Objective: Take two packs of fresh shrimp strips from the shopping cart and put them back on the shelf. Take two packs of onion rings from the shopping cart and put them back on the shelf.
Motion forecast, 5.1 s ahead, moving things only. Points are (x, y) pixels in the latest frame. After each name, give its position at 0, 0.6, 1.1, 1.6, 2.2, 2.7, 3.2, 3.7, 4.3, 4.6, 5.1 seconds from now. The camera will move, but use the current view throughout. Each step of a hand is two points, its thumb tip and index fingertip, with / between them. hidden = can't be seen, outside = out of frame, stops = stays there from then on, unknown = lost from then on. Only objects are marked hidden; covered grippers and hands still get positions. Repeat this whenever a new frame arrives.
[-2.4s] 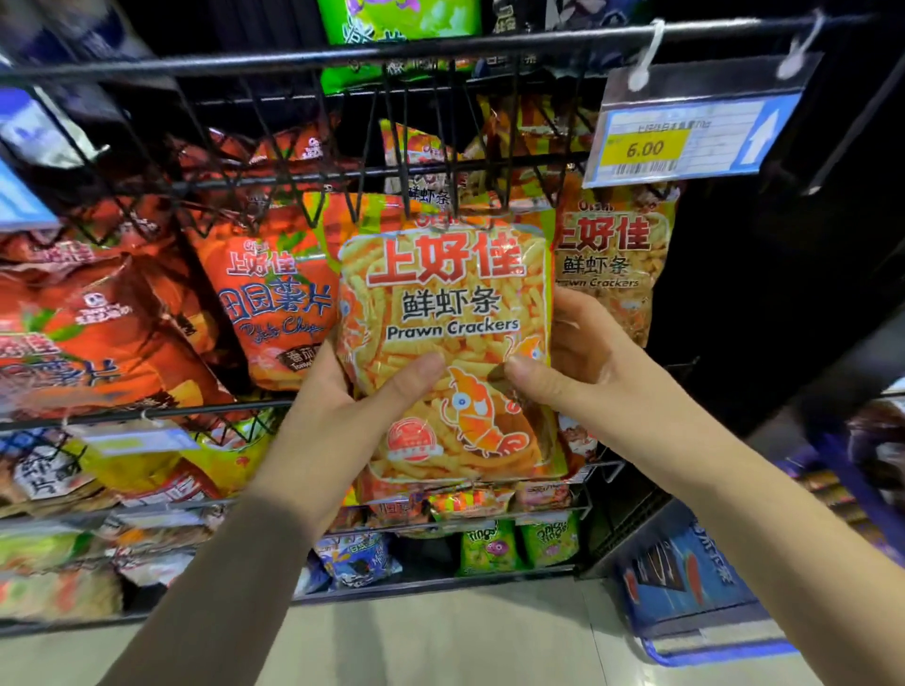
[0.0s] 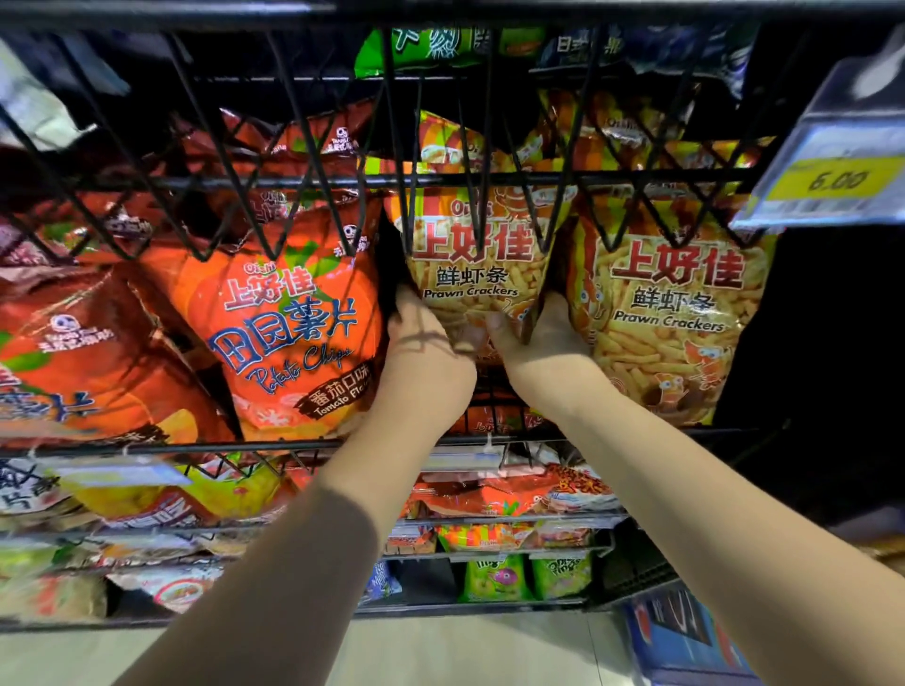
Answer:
left hand: (455, 338)/(414, 304) (493, 443)/(470, 318) unknown
right hand: (492, 308)/(541, 290) (572, 420)/(577, 294) unknown

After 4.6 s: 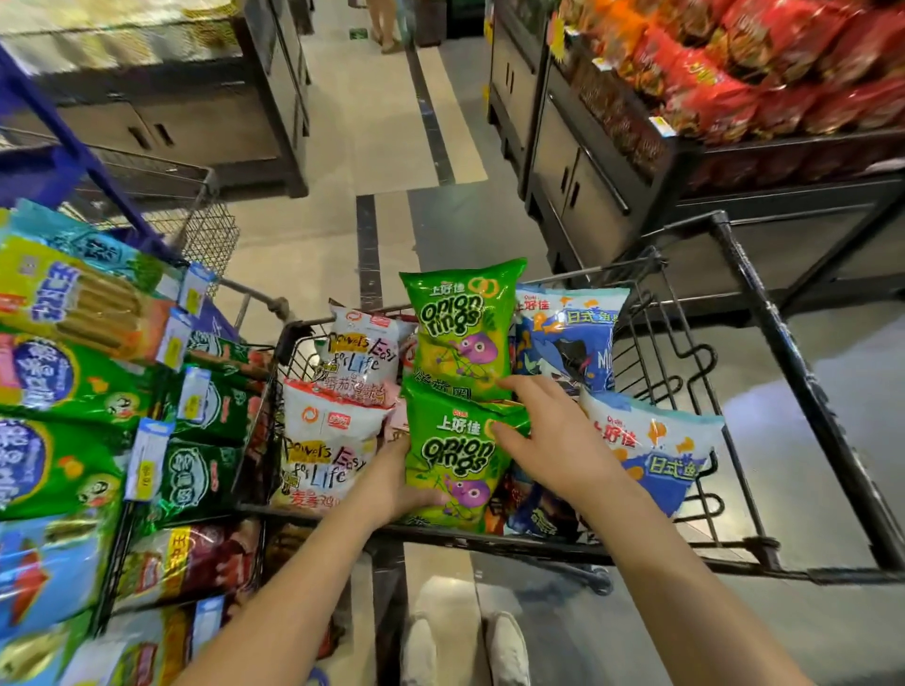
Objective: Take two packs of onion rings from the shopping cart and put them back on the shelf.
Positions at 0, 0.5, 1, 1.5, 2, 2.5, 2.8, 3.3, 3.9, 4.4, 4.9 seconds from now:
green onion rings bag: (455, 458) (408, 418) (339, 384) (304, 377) (214, 371) (126, 667) outside hidden hidden hidden hidden
green onion rings bag: (464, 328) (470, 325) (468, 335) (458, 335) (412, 301) (324, 414) (179, 665) hidden hidden hidden hidden
left hand: (449, 506)/(426, 447) (418, 449)/(393, 425) (336, 399)/(324, 386) (302, 388)/(271, 377) (210, 387)/(177, 376) outside/(102, 667) outside unknown
right hand: (495, 419)/(498, 373) (503, 361)/(503, 337) (449, 344)/(498, 322) (427, 343)/(461, 323) (388, 303)/(415, 272) (327, 448)/(316, 395) outside unknown

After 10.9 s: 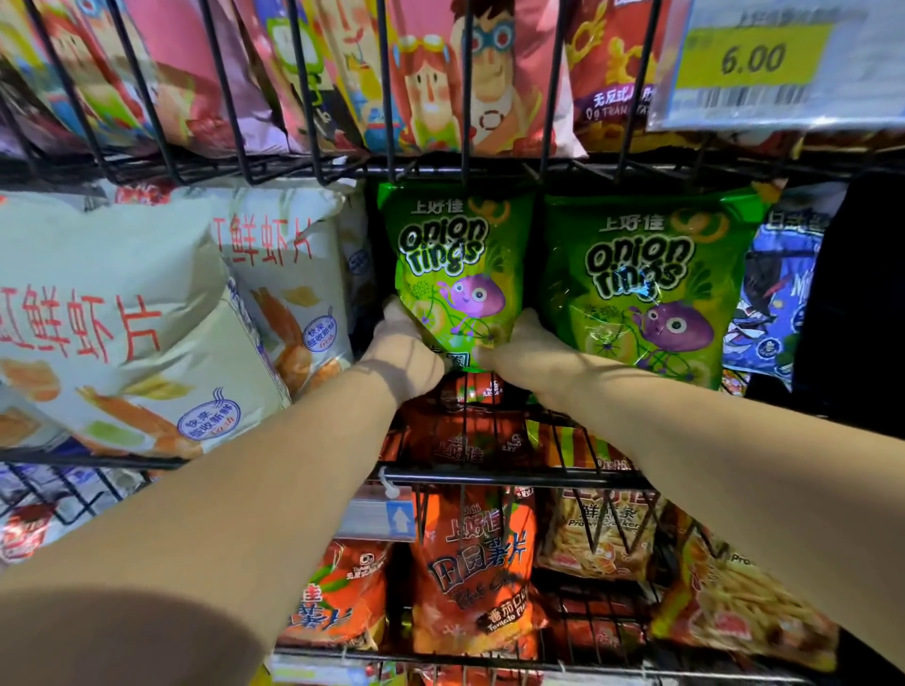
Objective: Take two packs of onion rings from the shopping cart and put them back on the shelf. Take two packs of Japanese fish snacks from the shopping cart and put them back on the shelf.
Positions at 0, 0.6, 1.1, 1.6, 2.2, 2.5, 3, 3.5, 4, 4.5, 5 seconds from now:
green onion rings bag: (457, 276) (456, 277) (477, 277) (477, 277) (477, 277) hidden hidden hidden hidden hidden hidden
right hand: (476, 350)/(514, 318) (475, 372)/(523, 325) (536, 430)/(559, 290) unknown

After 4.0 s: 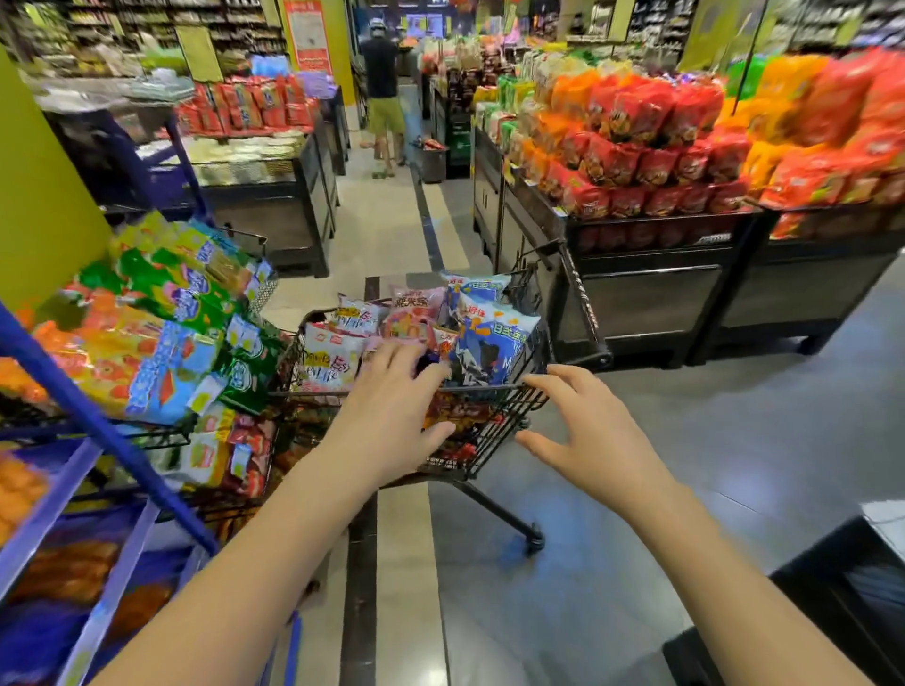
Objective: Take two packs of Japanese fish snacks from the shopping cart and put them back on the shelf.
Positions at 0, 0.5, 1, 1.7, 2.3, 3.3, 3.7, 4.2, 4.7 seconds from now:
blue Japanese fish snack bag: (491, 347) (491, 347) (491, 347) (484, 339) (434, 308) (396, 305) (382, 276) (320, 271) (286, 348)
blue Japanese fish snack bag: (474, 293) (474, 293) (474, 293) (474, 293) (474, 293) (468, 295) (459, 251) (416, 245) (365, 281)
left hand: (455, 422)/(446, 360) (469, 354)/(465, 318) (475, 346)/(451, 305) (479, 350)/(464, 336) (436, 299)/(417, 296) (391, 289)/(374, 288) (375, 256)/(357, 260) (315, 242)/(281, 257) (293, 320)/(244, 345)
right hand: (518, 433)/(526, 372) (506, 353)/(512, 319) (500, 338)/(503, 315) (504, 327)/(510, 306) (488, 304)/(496, 288) (466, 307)/(478, 306) (460, 264)/(466, 262) (421, 249)/(425, 251) (370, 281)/(361, 280)

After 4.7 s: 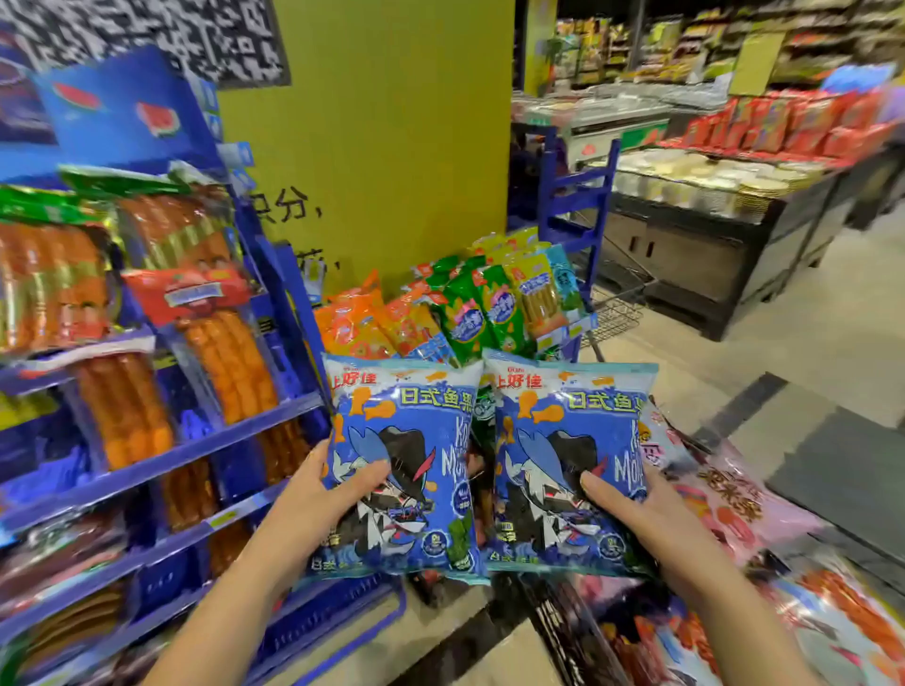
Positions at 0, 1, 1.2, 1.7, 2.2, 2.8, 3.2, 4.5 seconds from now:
blue Japanese fish snack bag: (400, 470) hidden hidden hidden hidden hidden outside outside
blue Japanese fish snack bag: (568, 467) hidden hidden hidden hidden outside outside outside

